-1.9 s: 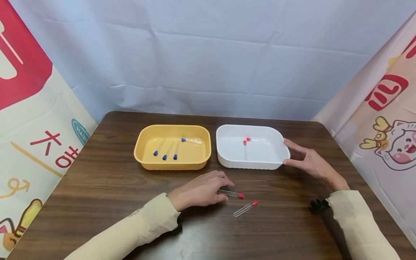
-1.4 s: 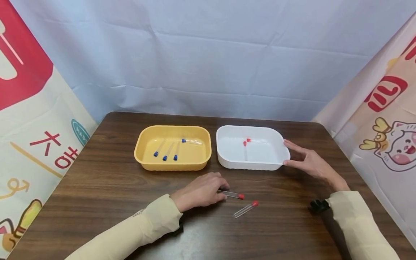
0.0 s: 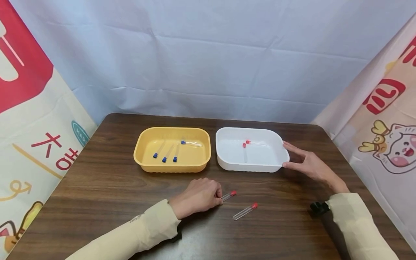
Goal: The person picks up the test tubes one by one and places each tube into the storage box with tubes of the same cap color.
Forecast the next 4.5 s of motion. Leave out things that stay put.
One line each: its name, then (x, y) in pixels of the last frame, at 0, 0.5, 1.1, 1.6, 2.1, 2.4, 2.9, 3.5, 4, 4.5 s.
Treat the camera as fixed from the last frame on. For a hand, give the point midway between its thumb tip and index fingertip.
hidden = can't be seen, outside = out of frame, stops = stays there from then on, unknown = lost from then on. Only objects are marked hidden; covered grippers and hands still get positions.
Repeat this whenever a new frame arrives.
clear test tube with red cap: (226, 197) (227, 200) (227, 199) (228, 198) (228, 200) (227, 199) (227, 200) (227, 200) (229, 195) (235, 175)
left hand: (225, 202) (228, 200) (229, 200) (237, 197) (235, 199) (235, 199) (235, 200) (234, 202) (237, 195) (244, 176)

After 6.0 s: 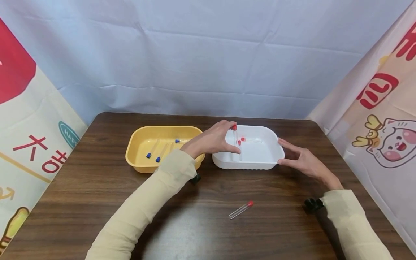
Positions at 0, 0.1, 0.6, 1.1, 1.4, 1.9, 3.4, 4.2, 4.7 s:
clear test tube with red cap: (236, 137) (235, 137) (235, 139) (233, 143) (234, 143) (235, 145) hidden (234, 152) (234, 152)
left hand: (243, 140) (243, 139) (243, 141) (241, 144) (241, 145) (242, 145) (248, 151) (246, 176) (250, 193)

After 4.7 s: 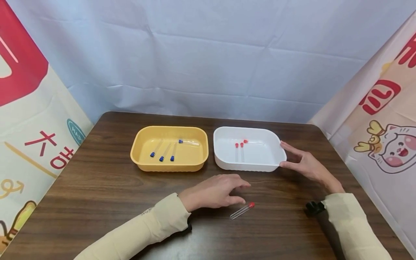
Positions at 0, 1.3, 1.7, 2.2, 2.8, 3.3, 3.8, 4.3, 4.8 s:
clear test tube with red cap: (242, 211) (243, 211) (241, 208) (238, 205) (235, 202) stops
left hand: (252, 193) (249, 207) (246, 208) (243, 207) (240, 202) (238, 203) (242, 197) (246, 196) (245, 200)

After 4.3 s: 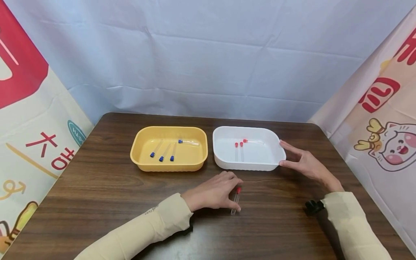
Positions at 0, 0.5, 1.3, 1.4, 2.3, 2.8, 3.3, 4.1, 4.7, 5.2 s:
clear test tube with red cap: (236, 201) (236, 201) (236, 202) (236, 202) (239, 195) (242, 174) (237, 152) (234, 138) (231, 138) (231, 140)
left hand: (246, 196) (245, 199) (243, 202) (243, 203) (247, 195) (249, 174) (245, 152) (242, 139) (238, 138) (238, 141)

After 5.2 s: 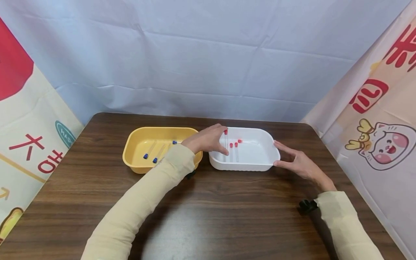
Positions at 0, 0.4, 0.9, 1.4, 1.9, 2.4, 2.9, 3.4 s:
clear test tube with red cap: (226, 141) (225, 142) (226, 143) (224, 152) stops
left hand: (233, 141) (232, 142) (233, 144) (233, 145) (232, 140) (220, 129) (211, 131) (191, 134)

